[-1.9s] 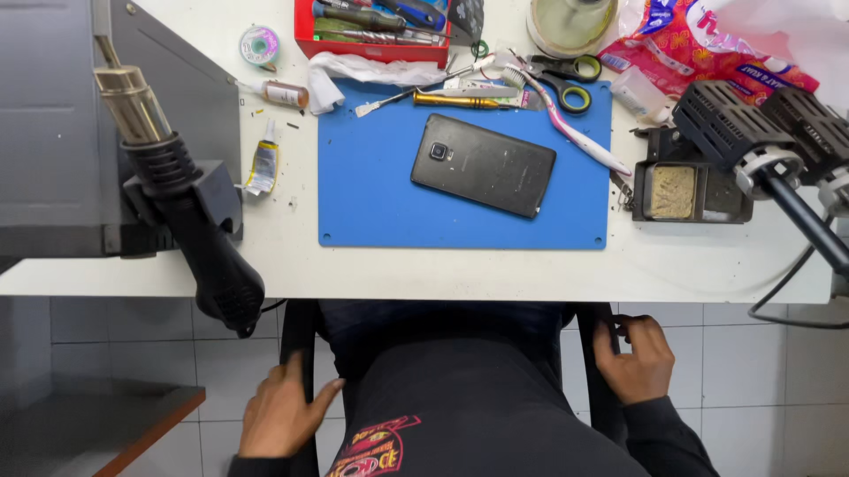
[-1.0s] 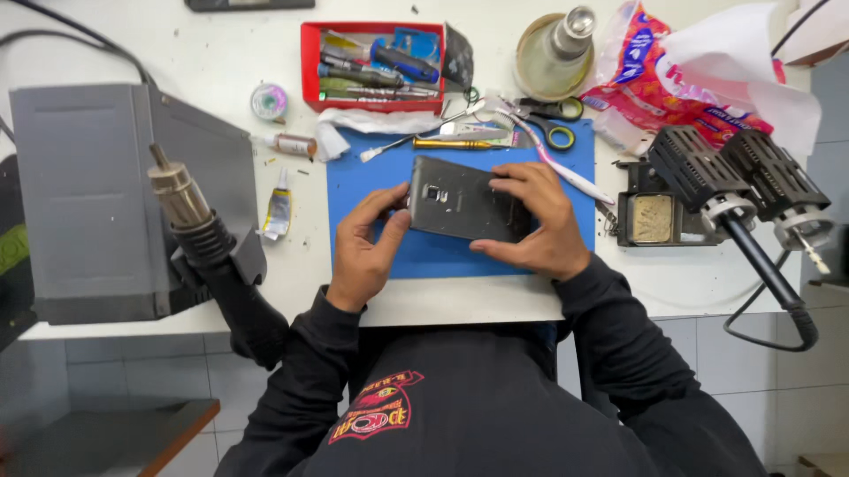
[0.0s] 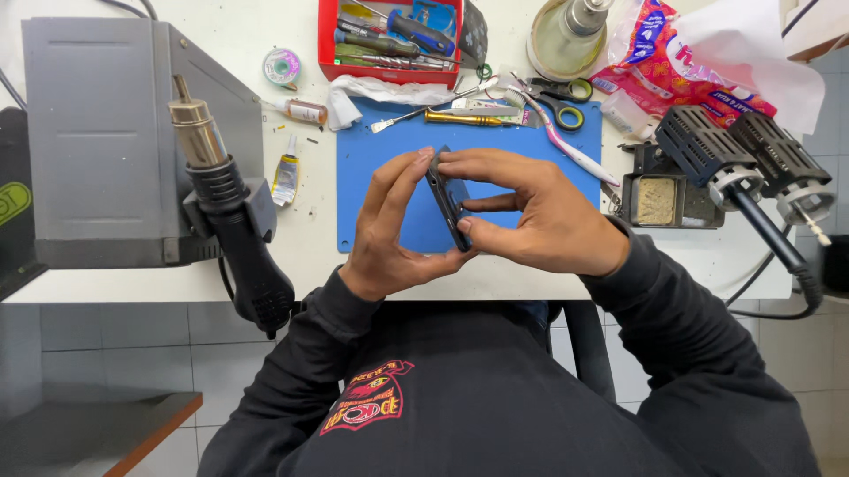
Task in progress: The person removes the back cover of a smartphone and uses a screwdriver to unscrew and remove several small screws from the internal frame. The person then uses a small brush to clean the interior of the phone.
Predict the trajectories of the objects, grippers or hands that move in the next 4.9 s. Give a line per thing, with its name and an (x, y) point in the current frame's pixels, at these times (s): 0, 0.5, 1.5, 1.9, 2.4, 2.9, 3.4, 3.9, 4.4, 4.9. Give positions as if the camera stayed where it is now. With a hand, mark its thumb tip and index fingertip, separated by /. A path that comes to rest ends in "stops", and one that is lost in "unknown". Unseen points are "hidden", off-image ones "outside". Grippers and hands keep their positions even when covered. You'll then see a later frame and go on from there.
black smartphone: (448, 201) (456, 203) (455, 193) (403, 201) (387, 197) (413, 165) (427, 167) (419, 167) (418, 171) (426, 171)
black phone back cover: (454, 199) (457, 203) (503, 152) (535, 149) (501, 172) (503, 158) stops
left hand: (478, 237)/(426, 156) (476, 231)/(451, 166) (490, 237)/(428, 165) (375, 221)/(329, 178) (340, 204)/(313, 177) (370, 161)/(348, 131) (373, 153)/(350, 120) (383, 156)/(359, 122) (387, 159)/(364, 123) (385, 159)/(356, 124)
right hand: (461, 224)/(436, 168) (469, 231)/(439, 170) (563, 186)/(528, 119) (587, 154)/(598, 125) (530, 160)/(536, 140) (496, 183)/(494, 166) (506, 179)/(499, 171) (500, 174)/(490, 164) (503, 178)/(490, 170) (499, 170)/(498, 150)

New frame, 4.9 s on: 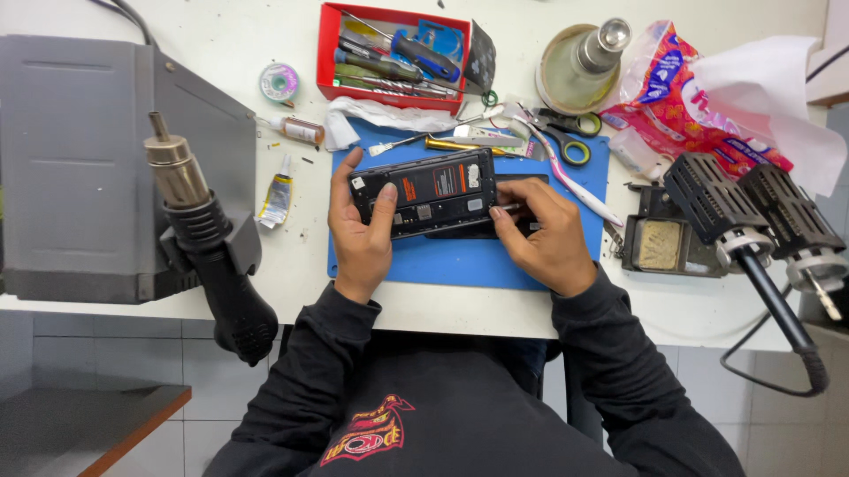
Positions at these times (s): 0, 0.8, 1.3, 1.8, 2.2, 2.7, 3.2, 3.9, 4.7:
black smartphone: (424, 195) (380, 203) (388, 223) (393, 222) (386, 225) (402, 228) (414, 251) stops
black phone back cover: (499, 199) (499, 199) (487, 212) (473, 201) (467, 185) stops
thin black stylus pen: (504, 209) (493, 229) hidden hidden hidden hidden (456, 191) stops
gold precision screwdriver: (467, 147) (467, 147) (467, 147) (467, 147) (467, 147) (467, 150) (501, 208) (488, 227) (501, 196)
left hand: (379, 192)/(352, 156) (331, 209)/(303, 187) (337, 219)/(310, 191) (343, 218)/(316, 188) (335, 218)/(308, 190) (360, 218)/(334, 186) (379, 232)/(360, 190) (385, 229)/(369, 200) (391, 229)/(371, 199)
right hand: (497, 209)/(496, 189) (501, 220)/(502, 196) (475, 219)/(471, 205) (461, 232)/(462, 199) (469, 180)/(474, 162) (483, 158)/(480, 144) (514, 221)/(500, 213) (509, 232)/(498, 228) (505, 229)/(512, 193)

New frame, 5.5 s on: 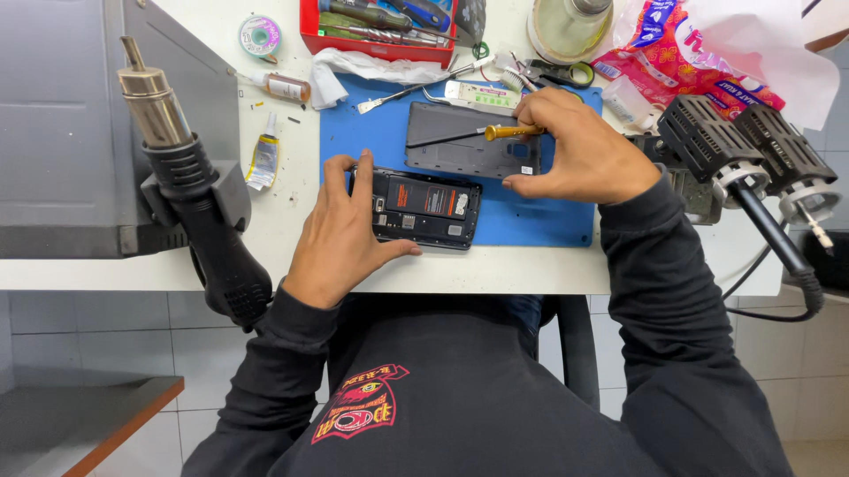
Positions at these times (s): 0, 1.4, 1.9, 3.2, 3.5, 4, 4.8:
black smartphone: (417, 209) (433, 191) stops
black phone back cover: (472, 142) (475, 105) stops
gold precision screwdriver: (523, 130) (563, 117) (571, 114) (475, 132) (475, 132) (499, 143) (494, 129)
dark green screwdriver with blue cap: (367, 15) (367, 15) (367, 15) (397, 10) (410, 151) (545, 126) (597, 108)
left hand: (420, 251)/(368, 154) (440, 236)/(404, 153) (430, 237)/(397, 166) (439, 225)/(405, 150) (430, 178)/(424, 134) (484, 156)/(476, 126) (453, 134)/(454, 138)
right hand: (510, 185)/(532, 137) (533, 133)/(613, 63) (550, 135)/(603, 69) (463, 39)/(460, 43) (457, 164)/(450, 165) (533, 123)/(525, 118) (606, 77)/(591, 80)

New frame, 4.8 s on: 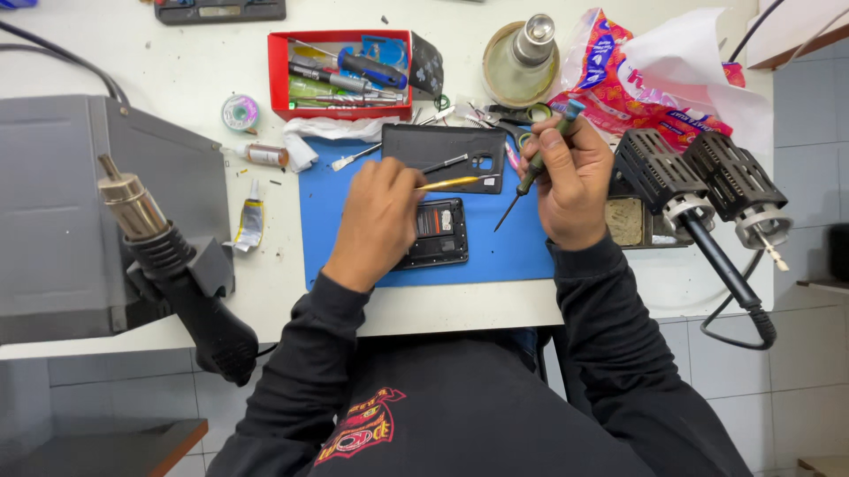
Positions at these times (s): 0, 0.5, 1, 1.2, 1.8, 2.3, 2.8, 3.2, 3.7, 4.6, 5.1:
gold precision screwdriver: (451, 183) (370, 186) (377, 201) (380, 222) (403, 189) (405, 192) (390, 200) (386, 210) (400, 201) stops
dark green screwdriver with blue cap: (540, 159) (491, 184) (454, 187) (448, 183) (430, 168) stops
left hand: (419, 187)/(420, 191) (350, 207)/(356, 211) (375, 209)/(377, 204) (397, 214)/(375, 183) (362, 221)/(361, 204) (359, 217)/(359, 201) (394, 203)/(398, 182) (418, 208)/(416, 190) (324, 190)/(339, 167) (359, 189)/(373, 176) (363, 192)/(379, 181)
right hand: (548, 129)/(537, 130) (480, 181)/(491, 146) (437, 185)/(442, 153) (403, 204)/(378, 173) (407, 194)/(403, 149) (404, 200)/(398, 164) (400, 204)/(388, 180) (401, 207)/(381, 192) (413, 201)/(402, 170) (389, 200)/(363, 181) (408, 199)/(392, 178)

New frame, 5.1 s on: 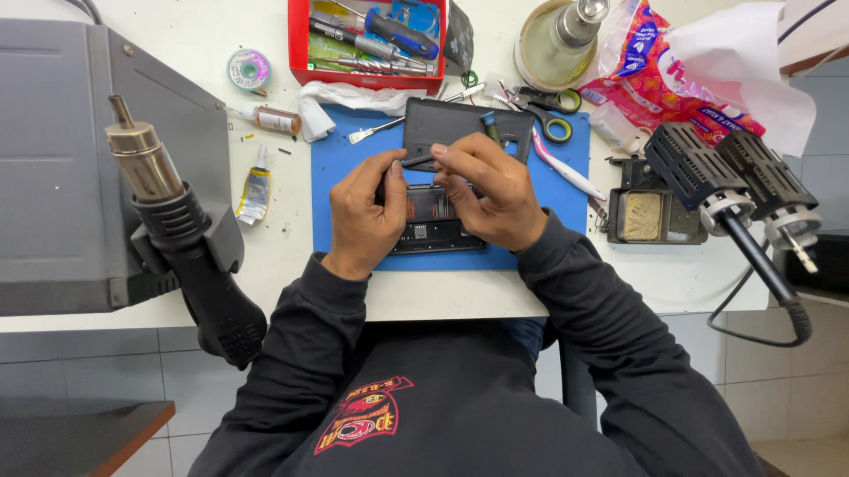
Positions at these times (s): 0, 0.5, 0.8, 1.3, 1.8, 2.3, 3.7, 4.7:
gold precision screwdriver: (442, 175) (437, 164) (442, 155) (456, 150) (455, 151) (472, 143) (414, 174) (394, 187)
left hand: (391, 163)/(408, 153) (398, 164)/(412, 153) (400, 167)/(414, 155) (405, 180)/(416, 171) (405, 178)/(416, 171) (421, 178)/(419, 182) (340, 151)/(365, 130) (392, 188)/(393, 190)
right hand: (443, 174)/(434, 149) (432, 176)/(430, 135) (437, 167)/(433, 127) (456, 154)/(465, 106) (454, 158)/(461, 112) (475, 142)/(500, 93) (408, 182)/(411, 153) (409, 175)/(374, 166)

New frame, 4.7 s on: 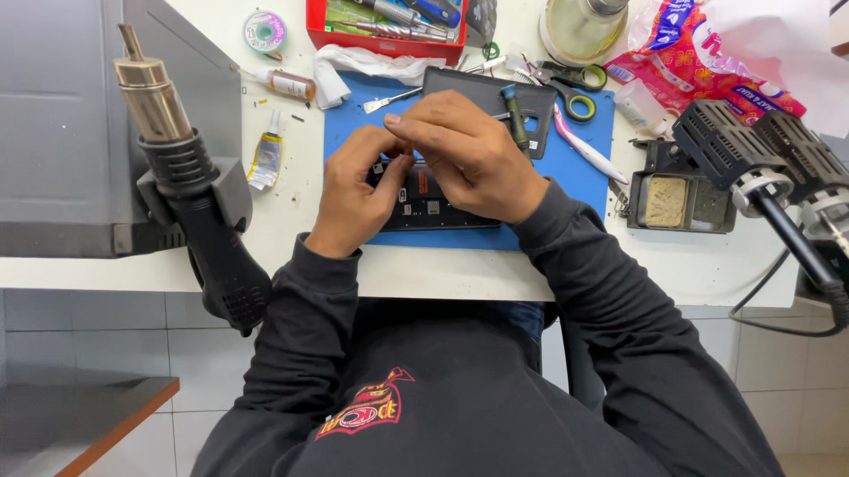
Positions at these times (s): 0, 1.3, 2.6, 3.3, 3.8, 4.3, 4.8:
gold precision screwdriver: (409, 148) hidden hidden (408, 139) (411, 139) (408, 147) (422, 131)
left hand: (405, 155)/(407, 156) (358, 130)/(365, 106) (364, 133)/(367, 107) (367, 132)/(368, 106) (374, 132)/(374, 110) (363, 133)/(346, 95) (364, 135)/(351, 99)
right hand: (424, 137)/(389, 122) (389, 153)/(370, 119) (401, 148)/(378, 115) (409, 146)/(392, 109) (406, 151)/(395, 108) (400, 154)/(387, 112) (415, 140)/(417, 89)

